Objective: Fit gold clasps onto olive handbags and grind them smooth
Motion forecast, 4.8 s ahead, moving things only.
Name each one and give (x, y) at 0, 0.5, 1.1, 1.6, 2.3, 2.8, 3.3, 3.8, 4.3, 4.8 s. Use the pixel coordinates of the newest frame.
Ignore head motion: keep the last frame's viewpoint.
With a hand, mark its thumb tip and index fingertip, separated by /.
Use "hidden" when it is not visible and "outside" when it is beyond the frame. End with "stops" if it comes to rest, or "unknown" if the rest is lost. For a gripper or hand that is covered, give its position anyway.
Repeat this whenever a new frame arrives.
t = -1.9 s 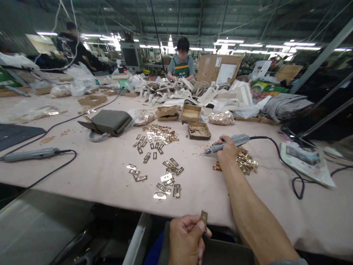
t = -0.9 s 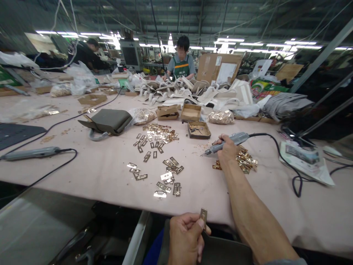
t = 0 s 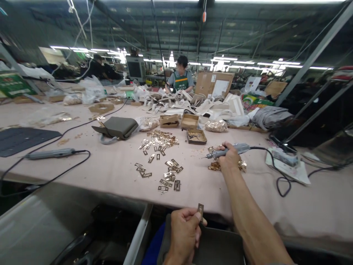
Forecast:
grey corded electric hand tool: (228, 151) (242, 163) (256, 209) (241, 216) (254, 225) (235, 154) (222, 148) stops
olive handbag with gold zipper: (210, 247) outside outside outside outside (200, 264) (199, 243) stops
gold clasp plate: (201, 211) (200, 222) (201, 223) (201, 226) (209, 230) (196, 210) (192, 204) stops
left hand: (201, 210)/(204, 221) (202, 224)/(206, 232) (203, 222)/(206, 232) (203, 229)/(208, 238) (208, 232)/(213, 240) (196, 218)/(199, 208) (193, 210)/(194, 198) (194, 207)/(193, 197) stops
right hand: (223, 142)/(228, 145) (236, 151)/(241, 155) (228, 192)/(237, 191) (209, 201)/(216, 200) (218, 249)/(220, 238) (229, 145)/(233, 145) (217, 140)/(221, 141) (217, 141)/(221, 142) stops

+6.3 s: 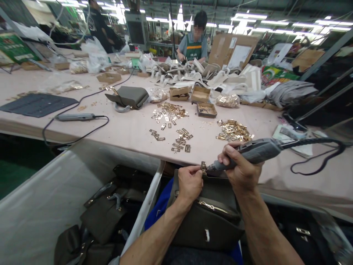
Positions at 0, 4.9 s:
grey corded electric hand tool: (247, 155) (266, 157)
left hand: (203, 170)/(205, 168) (279, 244)/(263, 204)

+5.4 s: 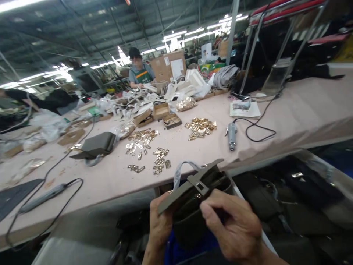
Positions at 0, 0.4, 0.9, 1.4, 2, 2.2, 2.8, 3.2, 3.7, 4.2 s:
olive handbag with wrapped handle: (196, 202) (192, 207) (191, 185) (195, 186) (192, 190) (193, 189) (196, 194) (196, 195) (194, 194) (191, 194)
gold clasp plate: hidden hidden hidden hidden (199, 136) (197, 144) (203, 152) (204, 152) (201, 168) (193, 193)
left hand: (182, 197)/(181, 206) (182, 190)/(180, 199) unknown
right hand: (206, 209)/(207, 214) (198, 192)/(194, 181) (194, 184)/(193, 180) (200, 142)/(201, 145) (196, 137)/(195, 134) (196, 142)/(194, 139) (205, 153)/(203, 148) (205, 152)/(202, 150) (203, 170)/(199, 162) (192, 190)/(192, 189)

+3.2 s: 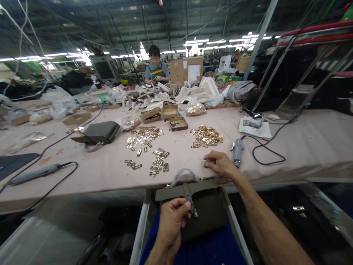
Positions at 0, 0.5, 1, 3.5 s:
olive handbag with wrapped handle: (192, 210) (190, 208) (186, 207) (180, 206)
gold clasp plate: (206, 163) (202, 181) (189, 206) (183, 209)
left hand: (194, 201)/(192, 209) (192, 203)/(191, 207) (191, 206)/(192, 206) (187, 206)/(186, 212)
right hand: (207, 164)/(204, 161) (204, 184)/(201, 173) (189, 203)/(188, 201) (185, 216)/(186, 224)

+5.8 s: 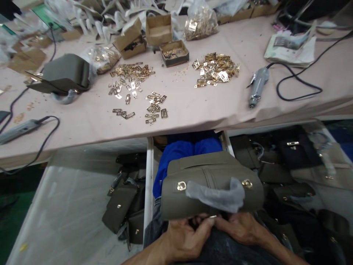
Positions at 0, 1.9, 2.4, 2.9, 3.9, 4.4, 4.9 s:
olive handbag with wrapped handle: (210, 188) (191, 139) (194, 143) (198, 147) (199, 150) (206, 160) (196, 153)
gold clasp plate: (213, 217) hidden hidden (200, 147) (201, 144) (207, 133) (188, 123)
left hand: (208, 220)/(211, 219) (211, 141)/(197, 145) unknown

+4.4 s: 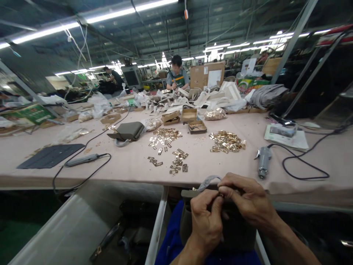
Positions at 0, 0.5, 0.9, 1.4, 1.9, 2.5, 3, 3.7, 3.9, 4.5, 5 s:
olive handbag with wrapped handle: (221, 217) (212, 211) (204, 200) (204, 197) (207, 200) (212, 205) (213, 204) (212, 204) (213, 204) stops
gold clasp plate: (221, 193) (206, 182) (209, 179) (209, 182) (211, 182) (213, 182) (212, 180) (211, 180) (212, 181) hidden hidden
gold clasp backing plate: hidden hidden hidden (180, 154) (204, 165) (213, 178) stops
left hand: (221, 196)/(229, 203) (209, 183)/(212, 189) (209, 185)/(211, 184) (208, 188)/(212, 188) unknown
right hand: (220, 187)/(220, 192) (201, 175)/(204, 181) (186, 150)/(190, 153) (185, 157)/(182, 155) (203, 160)/(204, 158) (213, 174)/(212, 174) (216, 174)/(213, 174) (214, 176)/(210, 175) (214, 177)/(209, 175) (213, 176)/(210, 180) (214, 175)/(210, 174)

